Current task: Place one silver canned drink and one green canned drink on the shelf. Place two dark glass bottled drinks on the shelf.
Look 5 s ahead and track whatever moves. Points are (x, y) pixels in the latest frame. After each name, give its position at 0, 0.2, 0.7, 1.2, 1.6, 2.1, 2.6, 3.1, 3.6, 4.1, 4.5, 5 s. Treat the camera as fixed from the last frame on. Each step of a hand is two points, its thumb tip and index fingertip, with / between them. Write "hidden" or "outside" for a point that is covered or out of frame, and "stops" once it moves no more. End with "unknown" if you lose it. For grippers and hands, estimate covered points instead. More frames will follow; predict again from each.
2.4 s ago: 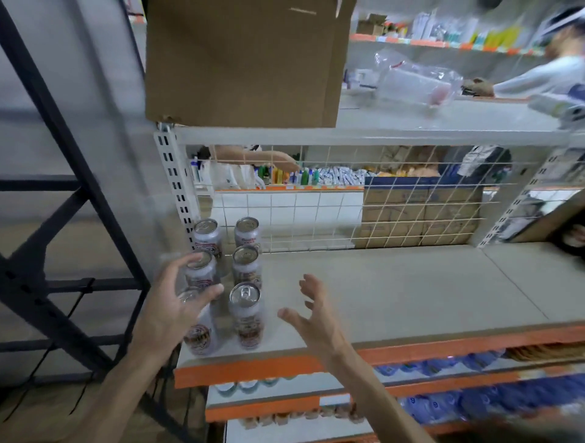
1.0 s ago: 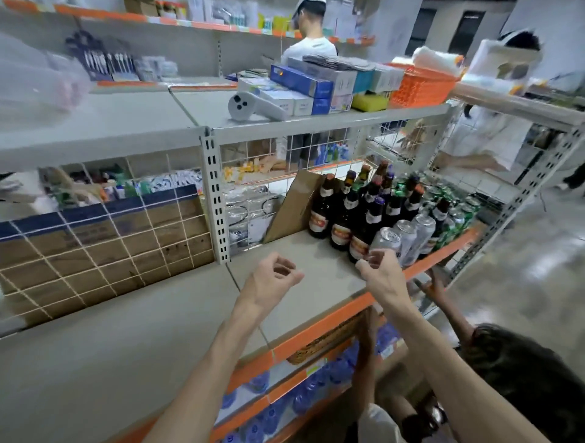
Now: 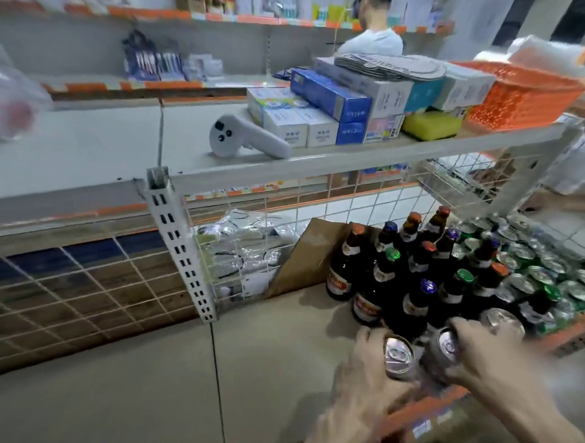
silver drink can: (399, 360) (258, 376) outside hidden hidden outside outside outside outside stops
silver drink can: (441, 355) (343, 378) outside outside outside outside outside outside outside stops
left hand: (426, 378)/(397, 332) (290, 382)/(268, 336) outside unknown
right hand: (435, 372)/(454, 346) (333, 382)/(347, 337) outside outside outside outside outside outside outside (131, 321)/(132, 311) (286, 327)/(291, 323) (420, 312)/(433, 312)

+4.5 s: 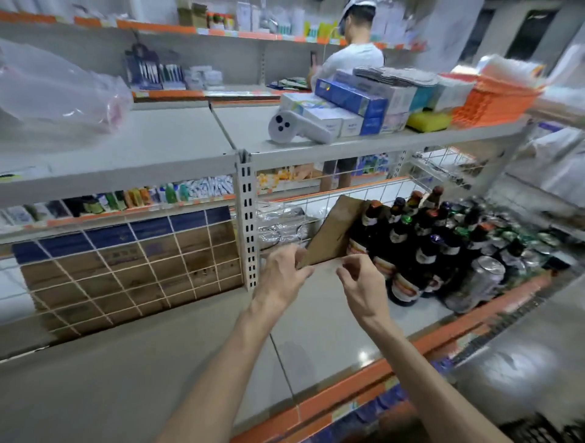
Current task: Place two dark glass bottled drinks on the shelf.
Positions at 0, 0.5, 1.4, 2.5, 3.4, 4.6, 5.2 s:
silver drink can: (476, 284) (476, 284) (473, 281) (295, 286) (51, 347) outside outside
dark glass bottle with blue cap: (416, 272) (416, 272) (416, 275) (241, 294) outside outside outside
left hand: (313, 267)/(307, 254) (401, 261)/(395, 247) (435, 249)/(429, 233) (243, 273)/(242, 261) outside outside outside
right hand: (339, 268)/(343, 265) (436, 251)/(444, 251) (471, 262)/(500, 271) (285, 282)/(301, 260) (53, 352)/(54, 315) outside (6, 400)/outside

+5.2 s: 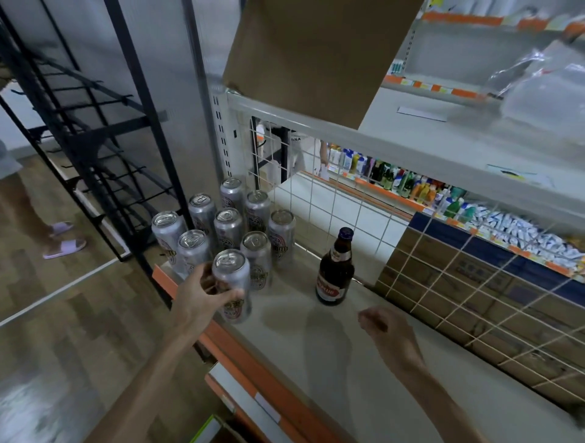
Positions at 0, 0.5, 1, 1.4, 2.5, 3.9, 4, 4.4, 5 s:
dark glass bottle with orange cap: outside outside outside outside outside outside outside (512, 395) (329, 307)
dark glass bottle with green cap: outside outside outside outside outside outside outside outside (413, 342)
left hand: (247, 290)/(227, 268) (241, 293)/(221, 270) (279, 280)/(261, 251) (360, 248)/(349, 242) outside outside outside (561, 381)/(553, 354) (341, 282)/(339, 262)
right hand: (362, 317)/(357, 318) (417, 343)/(413, 339) (473, 376)/(472, 369) (558, 416)/(563, 407) outside outside outside outside (440, 319)/(441, 325)

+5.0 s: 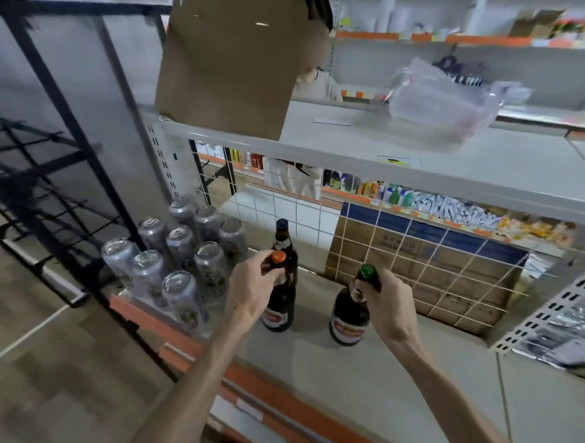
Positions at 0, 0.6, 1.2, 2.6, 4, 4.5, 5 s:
dark glass bottle with orange cap: (279, 293) (332, 269) (335, 265) (333, 269) stops
dark glass bottle with green cap: (352, 308) (381, 283) (380, 286) stops
dark glass bottle with blue cap: outside outside outside outside outside (446, 330) (300, 307)
dark glass bottle with red cap: outside outside outside outside outside (495, 359) (361, 323)
left hand: (283, 269)/(280, 253) (339, 247)/(341, 240) (345, 244)/(348, 240) outside outside (476, 312)/(466, 296) (309, 288)/(301, 275)
right hand: (363, 281)/(363, 285) (388, 263)/(385, 263) (390, 266)/(387, 261) outside outside (527, 338)/(531, 328) (373, 295)/(371, 282)

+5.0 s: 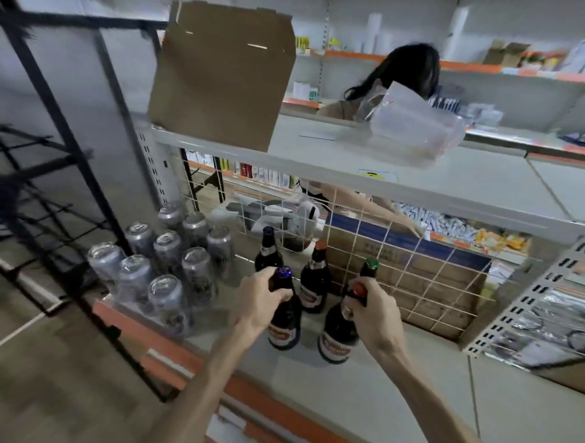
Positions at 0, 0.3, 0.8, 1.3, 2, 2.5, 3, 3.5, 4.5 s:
dark glass bottle with blue cap: (284, 311) (254, 298) (248, 288) (250, 290) hidden hidden hidden hidden (249, 296)
dark glass bottle with red cap: (341, 326) (308, 313) (287, 304) (291, 307) hidden hidden hidden hidden (296, 301)
dark glass bottle with green cap: outside outside outside outside outside outside outside outside (321, 341)
dark glass bottle with orange cap: outside outside outside outside outside outside outside outside (383, 352)
left hand: (292, 291)/(285, 279) (262, 284)/(260, 271) (253, 275)/(254, 260) (261, 277)/(252, 253) outside outside outside outside (333, 310)/(335, 303)
right hand: (352, 298)/(351, 286) (316, 287)/(319, 275) (294, 282)/(293, 277) (293, 287)/(301, 268) outside outside outside outside (403, 318)/(402, 323)

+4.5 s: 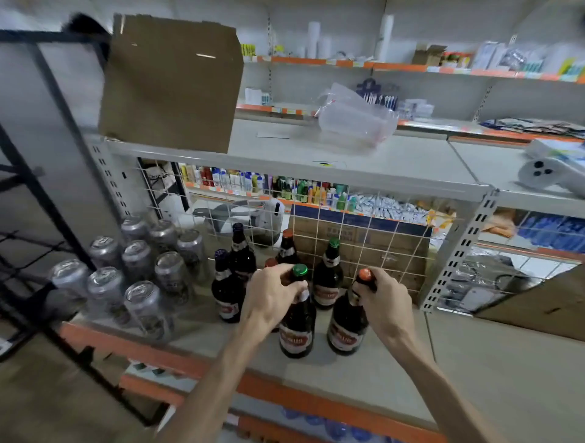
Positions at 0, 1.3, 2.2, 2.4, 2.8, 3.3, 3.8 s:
dark glass bottle with green cap: (297, 313) (203, 321) (195, 317) (195, 317) (204, 322) stops
dark glass bottle with orange cap: (350, 313) (287, 328) (246, 332) (248, 333) stops
left hand: (303, 282)/(304, 277) (202, 295)/(205, 284) (193, 295)/(193, 281) (194, 299)/(191, 284) (244, 254)/(239, 239) (494, 296)/(489, 282) outside
right hand: (362, 280)/(362, 284) (294, 296)/(290, 296) (244, 307)/(243, 303) (249, 310)/(247, 304) (294, 303)/(301, 286) (509, 314)/(514, 311) outside

